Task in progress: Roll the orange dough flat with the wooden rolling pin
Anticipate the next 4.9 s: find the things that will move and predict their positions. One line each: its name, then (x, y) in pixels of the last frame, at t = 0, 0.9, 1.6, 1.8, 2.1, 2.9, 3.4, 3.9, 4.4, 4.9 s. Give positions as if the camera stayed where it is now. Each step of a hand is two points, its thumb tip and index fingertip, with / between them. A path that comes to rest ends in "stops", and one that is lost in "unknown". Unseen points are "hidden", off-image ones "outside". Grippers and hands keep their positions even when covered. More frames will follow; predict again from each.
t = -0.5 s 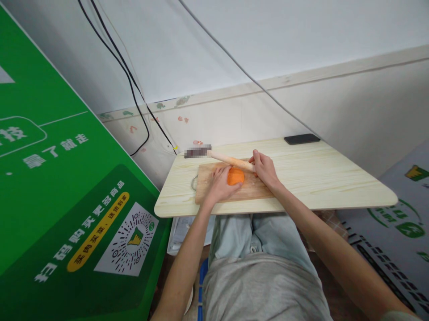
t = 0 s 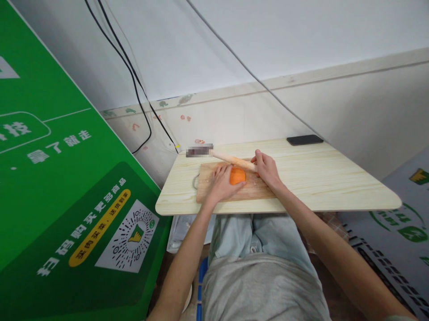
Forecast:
left hand: (243, 182)/(234, 168) (243, 187)/(240, 169) (247, 187)/(246, 171) (249, 187)/(248, 173) (254, 188)/(254, 178) (253, 186)/(254, 183) (249, 189)/(254, 186) (250, 189)/(254, 178) (225, 162)/(226, 163) (219, 164)/(221, 161)
right hand: (257, 147)/(251, 163) (258, 147)/(252, 163) (257, 147)/(251, 163) (258, 147)/(251, 163) (259, 147)/(252, 163) (258, 147)/(251, 162) (258, 148)/(251, 162) (259, 147)/(251, 162) (256, 149)/(251, 162) (251, 156)/(251, 165)

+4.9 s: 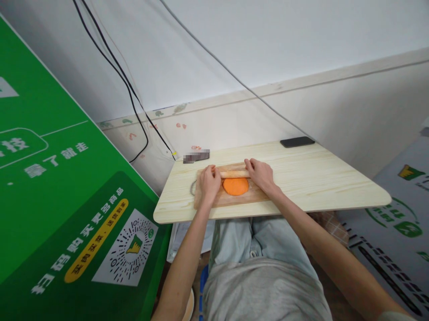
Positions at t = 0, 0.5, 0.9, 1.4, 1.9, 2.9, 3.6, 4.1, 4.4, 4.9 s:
wooden rolling pin: (235, 174) (235, 175) (235, 180) (235, 178) (236, 177) (235, 177) (236, 188) (236, 190) (236, 191) (235, 183)
left hand: (215, 169)/(217, 166) (218, 174)/(219, 176) (218, 179)/(220, 179) (220, 173)/(220, 172) (219, 171)/(219, 175) (220, 172)/(221, 170) (220, 190)/(222, 182) (220, 195)/(222, 184) (220, 197)/(222, 186) (221, 179)/(222, 175)
right hand: (246, 160)/(247, 168) (249, 166)/(248, 167) (252, 174)/(251, 170) (250, 170)/(250, 169) (249, 170)/(251, 162) (249, 169)/(249, 167) (251, 189)/(252, 175) (253, 194)/(252, 177) (254, 196)/(252, 178) (247, 176)/(248, 170)

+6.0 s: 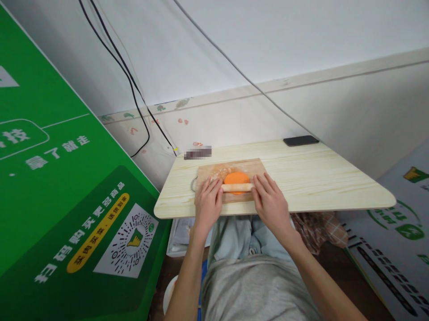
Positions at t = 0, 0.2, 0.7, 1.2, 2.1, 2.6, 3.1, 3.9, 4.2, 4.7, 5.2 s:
wooden rolling pin: (237, 187) (237, 188) (237, 188) (237, 180) (237, 186) (236, 180) (236, 186) (236, 179) stops
left hand: (221, 189)/(225, 179) (220, 190)/(224, 180) (220, 191)/(224, 181) (224, 175)/(227, 172) (217, 181)/(220, 179) (213, 175)/(216, 173) (211, 175)/(215, 173) (213, 176)/(210, 171) (213, 176)/(209, 168) (213, 182)/(216, 180) (213, 179)/(216, 178)
right hand: (253, 188)/(250, 176) (254, 191)/(250, 178) (254, 192)/(250, 180) (253, 173)/(250, 172) (255, 185)/(248, 181) (253, 173)/(250, 173) (256, 186)/(254, 185) (254, 169)/(252, 173) (253, 170)/(252, 173) (252, 176)/(248, 178) (253, 173)/(250, 175)

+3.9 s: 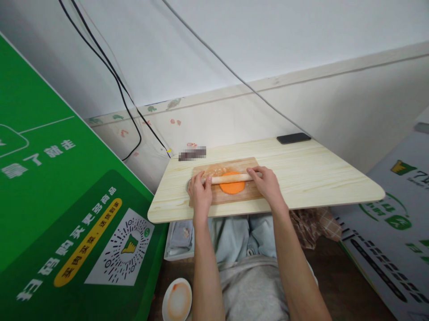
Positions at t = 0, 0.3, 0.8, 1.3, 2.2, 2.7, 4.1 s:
left hand: (208, 176)/(205, 171) (208, 177)/(203, 169) (207, 182)/(211, 180) (208, 179)/(211, 178) (207, 181)/(211, 178) (207, 185)/(211, 182) (206, 177)/(211, 174)
right hand: (248, 168)/(247, 172) (248, 169)/(246, 172) (247, 175)/(243, 177) (247, 172)/(245, 174) (248, 171)/(244, 173) (248, 176)/(244, 177) (239, 180)/(236, 173)

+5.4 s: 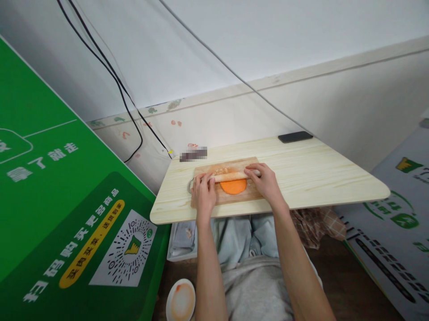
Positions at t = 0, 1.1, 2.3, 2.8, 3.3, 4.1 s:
right hand: (245, 169)/(244, 169) (241, 178)/(236, 170) (240, 177)/(237, 170) (240, 171)/(240, 162) (261, 166)/(270, 147) (269, 164)/(279, 144)

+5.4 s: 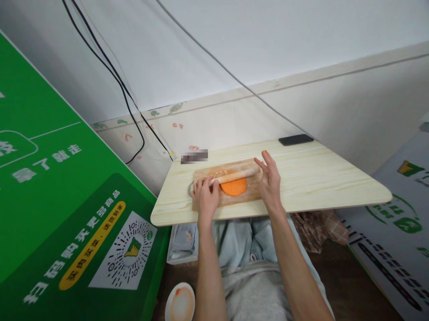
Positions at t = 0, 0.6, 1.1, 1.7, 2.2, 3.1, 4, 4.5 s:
right hand: (263, 167)/(261, 150) (257, 172)/(248, 161) (249, 174)/(242, 171) (249, 176)/(246, 175) (248, 174)/(248, 175) (248, 174)/(245, 174) stops

